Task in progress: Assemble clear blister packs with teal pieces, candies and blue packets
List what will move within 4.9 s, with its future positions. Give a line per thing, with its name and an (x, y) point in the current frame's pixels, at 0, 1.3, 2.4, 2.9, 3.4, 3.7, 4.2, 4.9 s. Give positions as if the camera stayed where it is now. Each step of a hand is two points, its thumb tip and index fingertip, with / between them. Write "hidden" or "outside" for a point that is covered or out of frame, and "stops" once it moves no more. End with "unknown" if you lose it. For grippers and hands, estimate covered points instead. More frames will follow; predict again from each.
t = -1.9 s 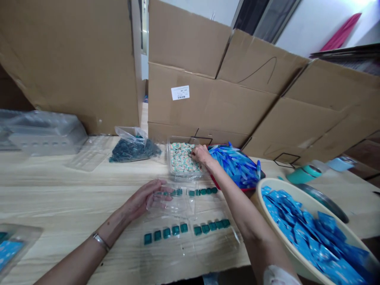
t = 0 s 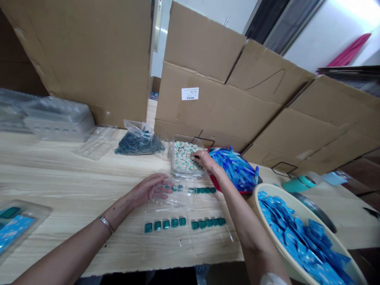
clear plastic blister tray: (172, 192) (172, 191) (172, 192) (172, 192) (174, 190) (169, 192) (165, 195) (163, 196)
small white and green sachet: hidden hidden hidden hidden (188, 162) (170, 183) (164, 197) (162, 198)

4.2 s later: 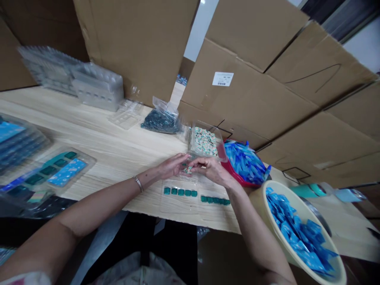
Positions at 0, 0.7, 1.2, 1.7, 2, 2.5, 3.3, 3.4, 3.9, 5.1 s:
clear plastic blister tray: (187, 168) (185, 169) (189, 169) (199, 171) (197, 169) (189, 169) (198, 169) (198, 172) (198, 170) (198, 175)
small white and green sachet: hidden hidden hidden hidden (209, 143) (186, 168) hidden hidden hidden hidden
left hand: (188, 156)/(193, 158) (188, 157)/(192, 159) (188, 156)/(194, 159) (188, 156)/(193, 158) (188, 155)/(192, 158) (188, 157)/(194, 159) (190, 158)/(194, 159) (190, 158)/(194, 159) (190, 157)/(195, 161) (192, 164)/(197, 166)
right hand: (191, 169)/(188, 168) (187, 169)/(184, 169) (197, 161)/(194, 160) (206, 146)/(205, 147) (207, 142)/(207, 143) (187, 170)/(187, 171) (235, 158)/(233, 157) (234, 160)/(233, 161) (213, 165)/(204, 159) unknown

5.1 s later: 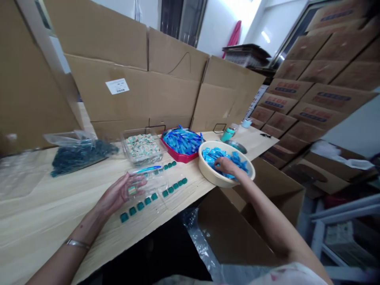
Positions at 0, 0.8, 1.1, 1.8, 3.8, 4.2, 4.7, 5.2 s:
clear plastic blister tray: (144, 181) (146, 182) (127, 169) outside outside outside stops
clear insert with five teal pieces: (140, 207) (140, 207) (140, 207) (143, 214) outside outside stops
small white and green sachet: (132, 191) (131, 191) (107, 184) outside hidden hidden hidden hidden
blue stick packet: (147, 169) (142, 172) (126, 158) outside hidden hidden hidden hidden
light blue patterned packet: hidden (153, 183) (135, 171) outside outside outside stops
left hand: (131, 176)/(139, 174) (129, 175)/(138, 173) (100, 169)/(111, 168) outside unknown

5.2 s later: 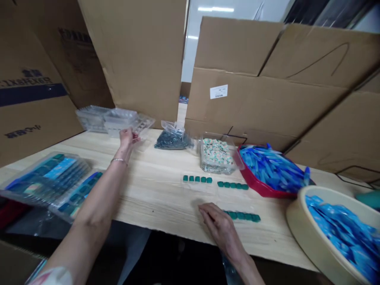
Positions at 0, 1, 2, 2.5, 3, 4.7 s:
clear plastic blister tray: (139, 127) (222, 181) (214, 180) (194, 156) (198, 174) (199, 171)
left hand: (131, 128)/(134, 129) (209, 175)/(208, 169) (203, 182)/(204, 163) (188, 159)/(189, 155) (189, 160)/(191, 159) (190, 161)/(192, 162)
right hand: (205, 215)/(197, 212) (248, 198)/(252, 185) (234, 179)/(232, 175) (237, 169)/(236, 168) unknown

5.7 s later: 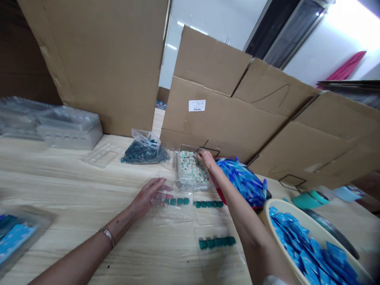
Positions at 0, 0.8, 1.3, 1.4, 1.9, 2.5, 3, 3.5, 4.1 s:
clear plastic blister tray: (173, 192) (172, 195) (169, 199) (168, 199) (169, 199) (171, 200) (184, 202) (182, 204) (184, 206)
small white and green sachet: (199, 157) (164, 195) (162, 201) (161, 201) (161, 200) (161, 203) (165, 206) stops
left hand: (164, 180)/(166, 180) (162, 181)/(169, 182) (163, 183)/(170, 187) (162, 182)/(169, 185) (165, 184)/(170, 186) (162, 182)/(170, 185) (168, 186)/(174, 189) stops
right hand: (198, 155)/(196, 158) (168, 194)/(171, 202) (164, 196)/(165, 199) (165, 196)/(164, 200) (166, 201)/(167, 205) (173, 190)/(171, 194) (197, 173)/(195, 173) (195, 174)/(197, 172) (194, 178)/(195, 175)

